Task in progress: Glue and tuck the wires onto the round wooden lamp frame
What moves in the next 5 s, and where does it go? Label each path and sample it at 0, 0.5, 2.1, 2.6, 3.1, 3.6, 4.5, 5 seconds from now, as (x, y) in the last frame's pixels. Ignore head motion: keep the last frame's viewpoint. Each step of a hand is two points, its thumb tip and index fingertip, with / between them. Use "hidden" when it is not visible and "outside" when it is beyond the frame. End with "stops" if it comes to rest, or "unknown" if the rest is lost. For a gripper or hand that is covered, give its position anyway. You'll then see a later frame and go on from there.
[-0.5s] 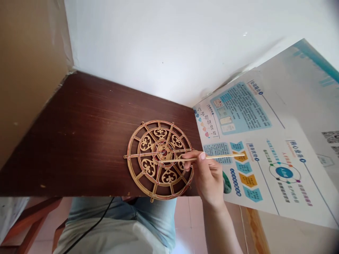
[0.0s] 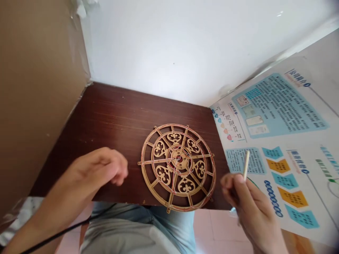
round wooden lamp frame with wires: (179, 159) (179, 159) (152, 146) (151, 144) (155, 145) (151, 141) (143, 139) (146, 139)
thin wooden stick: (244, 180) (215, 215) hidden (236, 221) (230, 233) (228, 240) (221, 174) (210, 170)
left hand: (122, 158)/(122, 151) (145, 144)/(146, 138) (119, 153)/(115, 162) (116, 155)/(116, 160) (117, 153)/(115, 163) (105, 153)/(107, 159) (92, 148)/(101, 157) (93, 147)/(103, 159)
right hand: (234, 175)/(227, 191) (202, 215)/(189, 217) unknown

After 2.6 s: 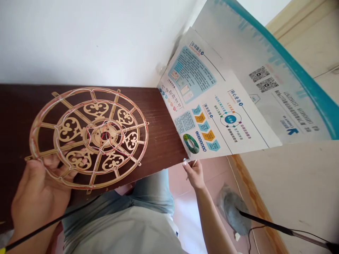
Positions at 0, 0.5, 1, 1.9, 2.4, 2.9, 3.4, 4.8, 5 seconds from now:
round wooden lamp frame with wires: (105, 135) (109, 135) (104, 132) (96, 133) (101, 132) (104, 127) (112, 122) (119, 124) (105, 121)
thin wooden stick: (192, 169) (183, 178) (181, 183) (152, 137) (150, 138) (148, 137) (150, 136) (160, 130) (162, 152)
left hand: (41, 157)/(47, 163) (37, 154)/(45, 165) (19, 159)/(38, 165) (17, 161)/(31, 166) (10, 159)/(29, 167) (9, 159)/(39, 150) (68, 167)/(62, 141) (59, 165)/(79, 151) (64, 166)/(73, 149)
right hand: (183, 158)/(182, 158) (181, 155)/(188, 170) (174, 173)/(165, 181) (133, 139)/(137, 145) (135, 142)/(137, 142) (135, 134)/(133, 139) (140, 128)/(145, 141) (152, 121)/(150, 126) (134, 142)/(134, 142)

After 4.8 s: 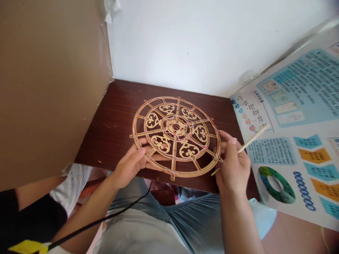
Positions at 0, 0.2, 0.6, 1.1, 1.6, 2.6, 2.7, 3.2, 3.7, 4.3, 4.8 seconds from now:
round wooden lamp frame with wires: (176, 128) (166, 121) (162, 118) (159, 119) (159, 119) (163, 119) (163, 119) (163, 117) (160, 116) (173, 117) (178, 115)
thin wooden stick: (239, 151) (263, 182) (164, 174) (153, 180) (165, 168) (171, 169) (169, 169) (196, 164) (205, 193) (205, 162) (205, 164)
left hand: (146, 147)/(155, 141) (146, 149)/(152, 137) (146, 152)/(151, 136) (153, 157)/(158, 135) (154, 155)/(159, 138) (154, 157)/(164, 144) (154, 159)/(167, 144) (152, 161)/(162, 142) (155, 164)/(158, 141) (155, 162)/(165, 148) (153, 153)/(150, 140)
right hand: (232, 138)/(222, 142) (211, 154)/(211, 153) (162, 161)/(159, 160) (160, 160)/(166, 173) (164, 160)/(167, 167) (161, 165)/(162, 167) (164, 164)/(165, 169) (177, 160)/(179, 169) (175, 198)/(172, 193) (198, 154)/(185, 153) (195, 159)/(185, 160)

